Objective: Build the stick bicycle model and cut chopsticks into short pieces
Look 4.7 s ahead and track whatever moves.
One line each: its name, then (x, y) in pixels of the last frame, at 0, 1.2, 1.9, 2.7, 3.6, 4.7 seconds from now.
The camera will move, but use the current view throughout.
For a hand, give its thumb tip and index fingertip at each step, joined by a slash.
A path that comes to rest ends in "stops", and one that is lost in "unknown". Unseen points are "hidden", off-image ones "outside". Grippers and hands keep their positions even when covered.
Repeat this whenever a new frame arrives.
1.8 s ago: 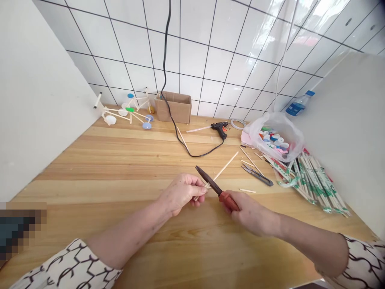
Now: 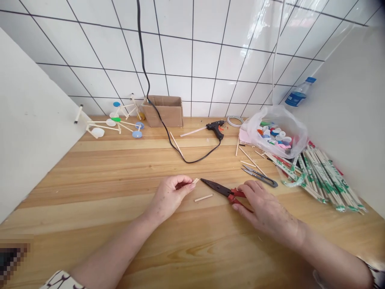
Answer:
wooden chopstick: (237, 147) (231, 146) (217, 201) (221, 197) stops
short chopstick piece: (194, 183) (187, 182) (190, 180) (199, 185) (208, 212) (212, 208)
short chopstick piece: (196, 183) (189, 182) (191, 181) (198, 193) (185, 183) (185, 183)
left hand: (196, 186)/(196, 187) (193, 180)/(191, 184) (194, 184)/(191, 187) (202, 188)/(201, 191) (215, 208)/(215, 197) (210, 212)/(213, 218)
right hand: (237, 204)/(235, 196) (237, 155)/(237, 159) (206, 213)/(209, 213) (209, 204)/(211, 207) (211, 208)/(210, 208) (215, 210)/(212, 216)

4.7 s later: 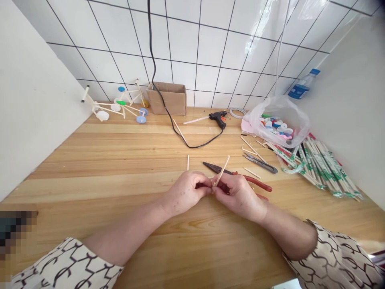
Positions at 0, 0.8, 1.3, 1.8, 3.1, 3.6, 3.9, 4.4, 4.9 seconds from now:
wooden chopstick: (221, 173) (226, 169) (226, 171) (219, 182) (226, 171) (224, 183) (228, 174) (228, 169) (228, 169)
left hand: (212, 190)/(215, 195) (215, 190)/(220, 192) (215, 190)/(217, 197) (208, 195)/(214, 201) (219, 194)/(221, 199) (210, 190)/(218, 189) (216, 192)/(226, 189) (215, 187)/(217, 198) (215, 187)/(220, 195)
right hand: (217, 189)/(213, 193) (217, 185)/(214, 187) (215, 185)/(212, 190) (215, 194)/(210, 199) (214, 185)/(217, 189) (217, 190)/(213, 194) (217, 187)/(213, 192) (215, 182)/(214, 184) (216, 180)/(216, 184)

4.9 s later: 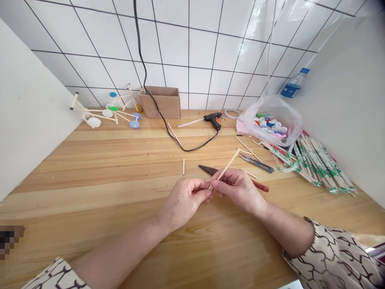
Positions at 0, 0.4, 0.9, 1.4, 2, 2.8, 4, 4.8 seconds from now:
wooden chopstick: (224, 171) (224, 172) (218, 183) (217, 186) (217, 176) (224, 150) (218, 156) (206, 151)
short chopstick piece: (210, 186) (210, 186) (213, 190) (213, 191) (213, 186) (213, 165) (209, 174) (199, 169)
left hand: (211, 191)/(216, 198) (212, 189)/(214, 197) (209, 194)/(213, 202) (204, 196)/(210, 203) (207, 193)/(212, 199) (216, 169)/(219, 172) (214, 175)/(216, 180) (204, 165)/(206, 173)
right hand: (211, 183)/(212, 187) (209, 185)/(209, 189) (213, 195)/(207, 198) (212, 195)/(207, 200) (214, 191)/(210, 196) (210, 162)/(213, 165) (208, 167)/(210, 171) (240, 192)/(236, 185)

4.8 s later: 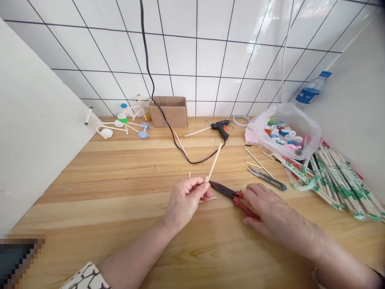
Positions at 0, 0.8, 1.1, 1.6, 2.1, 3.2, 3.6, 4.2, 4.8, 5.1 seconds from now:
red-handled pliers: (239, 198) (243, 183) (240, 187) (238, 195) (235, 199) (233, 201) (232, 202) (231, 198) (231, 194) (241, 189)
wooden chopstick: (212, 168) (209, 162) (205, 159) (225, 168) (231, 174) (231, 177) (229, 177) (226, 177) (184, 134) (184, 134)
short chopstick piece: (204, 188) (199, 181) (193, 178) (206, 188) (211, 192) (211, 195) (210, 195) (207, 197) (207, 197) (209, 192)
left hand: (210, 184)/(211, 192) (205, 178)/(205, 189) (201, 175)/(200, 184) (211, 188)/(209, 200) (216, 194)/(214, 208) (218, 195)/(218, 207) (217, 196)/(213, 210) (214, 196)/(213, 204) (217, 195)/(214, 203) (216, 190)/(216, 195)
right hand: (248, 214)/(243, 206) (246, 201)/(239, 198) (253, 210)/(237, 202) (250, 221)/(234, 206) (249, 227)/(231, 207) (243, 226)/(238, 225) (240, 228)/(230, 210) unknown

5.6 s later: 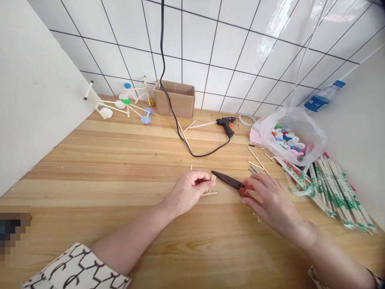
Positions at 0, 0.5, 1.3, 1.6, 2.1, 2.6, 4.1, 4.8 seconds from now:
short chopstick piece: (211, 183) (211, 180) (210, 181) (210, 182) (214, 176) (212, 185) stops
short chopstick piece: (213, 183) (210, 181) (209, 182) (209, 182) (208, 178) (191, 169) (192, 173) (187, 173)
left hand: (216, 182)/(212, 191) (214, 182)/(215, 186) (203, 183)/(209, 190) (203, 183)/(208, 190) (211, 179)/(210, 183) (191, 171)/(189, 177) (195, 175)/(190, 179) (188, 151)/(187, 153)
right hand: (244, 199)/(241, 187) (214, 182)/(212, 182) (210, 184)/(209, 184) (210, 183)/(209, 185) (214, 177)/(217, 179) (212, 181)/(216, 185) (211, 185)/(215, 189) (212, 184)/(216, 189)

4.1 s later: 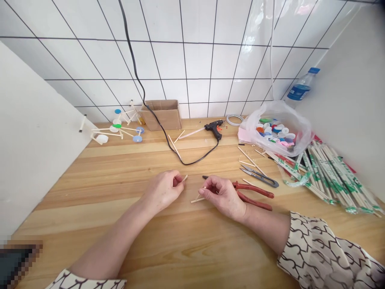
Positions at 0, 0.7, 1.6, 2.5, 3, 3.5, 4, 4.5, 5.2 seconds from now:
wooden chopstick: (179, 136) (179, 136) (183, 134) (204, 184) (203, 189) (202, 207) (205, 210) (207, 196) (209, 192)
short chopstick piece: (202, 192) (200, 192) (200, 193) (201, 195) (202, 194) (201, 208) (204, 211) (204, 202) (205, 202)
left hand: (185, 183)/(182, 187) (177, 161)/(177, 163) (181, 142)/(180, 139) (202, 195)/(203, 199) (203, 200)/(204, 204) (196, 207)/(203, 214) (198, 209)/(204, 216) (204, 205)/(205, 215) (206, 206)/(210, 211)
right hand: (199, 190)/(204, 194) (199, 189)/(205, 193) (200, 190)/(205, 193) (200, 194)/(206, 194) (199, 198)/(203, 198) (200, 209)/(199, 213) (203, 213)/(199, 217) (199, 203)/(206, 206) (203, 196)/(209, 197)

